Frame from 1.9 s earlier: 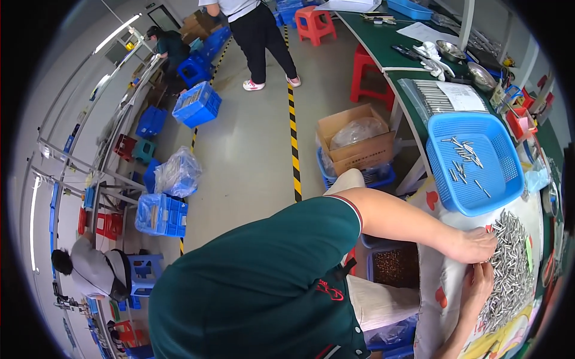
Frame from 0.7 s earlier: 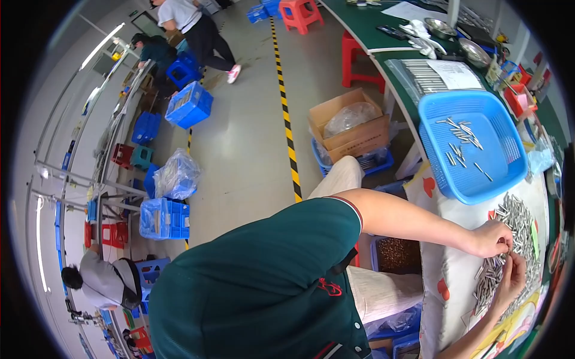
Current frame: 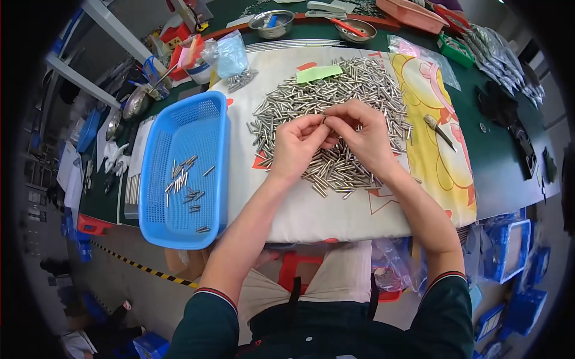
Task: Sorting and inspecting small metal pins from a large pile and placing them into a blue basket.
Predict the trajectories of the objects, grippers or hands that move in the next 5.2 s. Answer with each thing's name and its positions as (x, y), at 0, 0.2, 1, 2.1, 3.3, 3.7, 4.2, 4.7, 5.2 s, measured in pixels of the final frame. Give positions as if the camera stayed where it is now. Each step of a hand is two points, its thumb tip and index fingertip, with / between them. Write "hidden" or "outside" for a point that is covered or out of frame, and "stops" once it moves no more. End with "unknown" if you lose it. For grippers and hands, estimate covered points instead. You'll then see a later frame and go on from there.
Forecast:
small bunch of metal pins: (323, 118) (320, 119) (319, 119) (319, 117) (321, 119) (324, 123) (329, 127) (350, 122) (339, 143)
left hand: (323, 125)/(329, 121) (319, 123)/(327, 122) (320, 126)/(328, 126) (314, 122)/(330, 125) (321, 127)/(330, 124) (321, 126)/(329, 120) (335, 134)/(341, 137) (340, 141)/(343, 127) (335, 152)/(349, 132)
right hand: (329, 121)/(328, 114) (327, 119)/(327, 118) (326, 120)/(323, 108) (321, 127)/(319, 113) (324, 123)/(322, 115) (326, 127)/(324, 118) (338, 128)/(335, 123) (347, 119)/(347, 121) (334, 130)/(328, 133)

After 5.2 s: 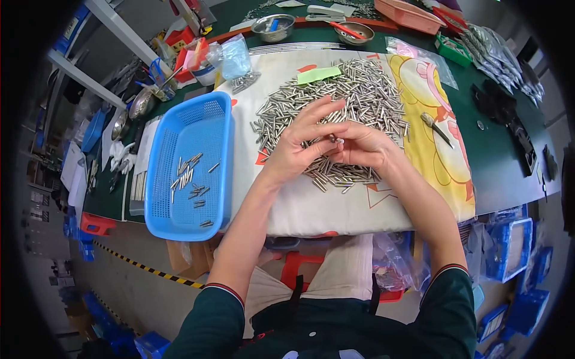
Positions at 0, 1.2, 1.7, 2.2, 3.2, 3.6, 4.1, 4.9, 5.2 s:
small bunch of metal pins: (336, 139) (330, 138) (336, 145) (345, 148) (319, 124) (267, 172) hidden hidden hidden
left hand: (333, 148)/(345, 129) (329, 142)/(335, 134) (332, 147)/(338, 137) (338, 147)/(346, 137) (321, 128)/(323, 118) (266, 171)/(265, 161) (192, 174)/(186, 162) (299, 195)/(303, 189) (289, 198)/(290, 193)
right hand: (332, 127)/(327, 130) (322, 125)/(321, 128) (325, 128)/(326, 128) (336, 132)/(330, 131) (332, 118)/(318, 118) (333, 114)/(331, 99) (323, 164)/(324, 160) (320, 171)/(322, 169) (314, 183)/(319, 176)

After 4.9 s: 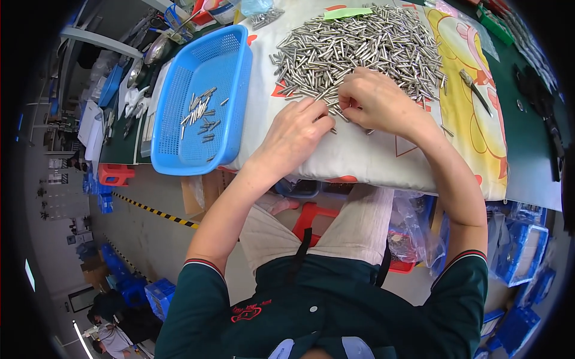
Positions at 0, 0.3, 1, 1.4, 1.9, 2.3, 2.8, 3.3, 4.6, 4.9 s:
small bunch of metal pins: hidden hidden hidden hidden (289, 111) (298, 96) (344, 51) (341, 53) (348, 56) (348, 54)
left hand: (321, 132)/(325, 126) (309, 134)/(310, 128) (301, 124)/(297, 122) (284, 130)/(286, 124) (283, 113)/(281, 110) (283, 88)/(289, 89) (333, 45)/(335, 47) (335, 55)/(337, 52) (335, 60)/(344, 55) (338, 62)/(343, 53)
right hand: (347, 108)/(349, 106) (338, 121)/(345, 114) (346, 112)/(345, 108) (322, 115)/(328, 113) (316, 117)/(316, 114) (310, 102)/(315, 98) (349, 55)/(345, 51) (344, 62)/(344, 56) (344, 60)/(344, 64) (345, 60)/(346, 61)

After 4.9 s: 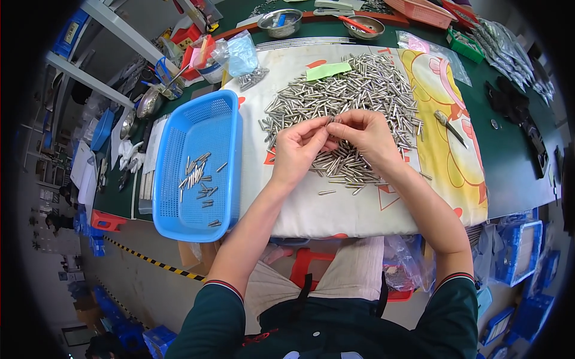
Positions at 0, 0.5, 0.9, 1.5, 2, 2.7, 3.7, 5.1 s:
small bunch of metal pins: (332, 120) (330, 121) (328, 126) (339, 139) (338, 141) (331, 131) (309, 156) hidden
single metal pin: hidden hidden hidden hidden hidden (345, 143) (313, 153) hidden
left hand: (323, 130)/(327, 119) (325, 132)/(326, 120) (327, 133)/(328, 124) (334, 148)/(345, 130) (333, 146)/(340, 136) (329, 135)/(337, 130) (315, 157)/(317, 169) (164, 156)/(169, 156)
right hand: (329, 128)/(330, 128) (331, 127)/(329, 124) (331, 125)/(328, 118) (334, 128)/(333, 131) (329, 134)/(330, 139) (327, 137)/(328, 139) (318, 156)/(316, 152) (440, 126)/(445, 121)

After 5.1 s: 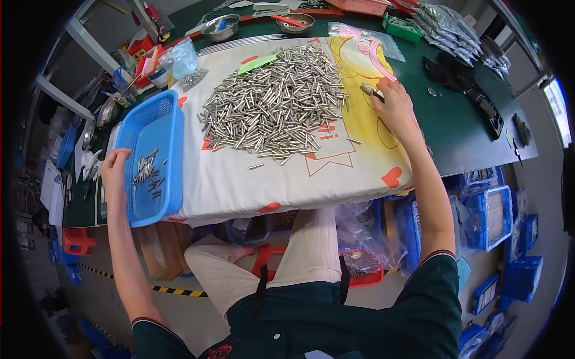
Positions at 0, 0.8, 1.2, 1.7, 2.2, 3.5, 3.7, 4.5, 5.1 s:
dark pointed scraper tool with taped handle: (377, 96) (243, 142) (243, 147) (242, 151) hidden (236, 156) (240, 153) (376, 84) (369, 84)
single metal pin: hidden (239, 174) (238, 175) (238, 175) (238, 175) (239, 177) (239, 176) (239, 175) (134, 165)
left hand: (121, 151)/(125, 152) (236, 179)/(234, 175) (232, 179)/(231, 176) (233, 180)/(233, 178) (233, 180)/(232, 178) (232, 179)/(232, 175) (233, 182)/(232, 179) (235, 180)/(233, 174) (128, 167)/(126, 162)
right hand: (373, 99)/(379, 94) (236, 101)/(241, 123) (237, 112)/(251, 140) (237, 115)/(251, 142) unknown

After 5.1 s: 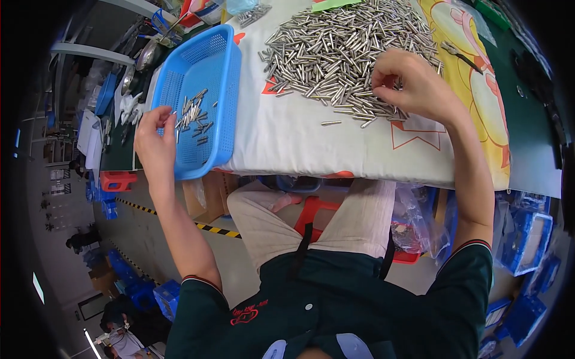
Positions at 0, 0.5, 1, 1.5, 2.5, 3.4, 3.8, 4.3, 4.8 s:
left hand: (165, 115)/(163, 110) (328, 135)/(327, 124) (309, 115)/(312, 105) (288, 98)/(288, 94) (340, 46)/(344, 41) (335, 48)/(336, 38) (337, 50)/(341, 42) (341, 54)/(349, 48) (336, 49)/(349, 47)
right hand: (382, 85)/(384, 81) (359, 119)/(362, 115) (358, 120)/(355, 113) (338, 108)/(339, 108) (348, 44)/(349, 40) (346, 47)/(342, 38) (347, 47)/(345, 36) (346, 48)/(345, 42) (346, 49)/(346, 43)

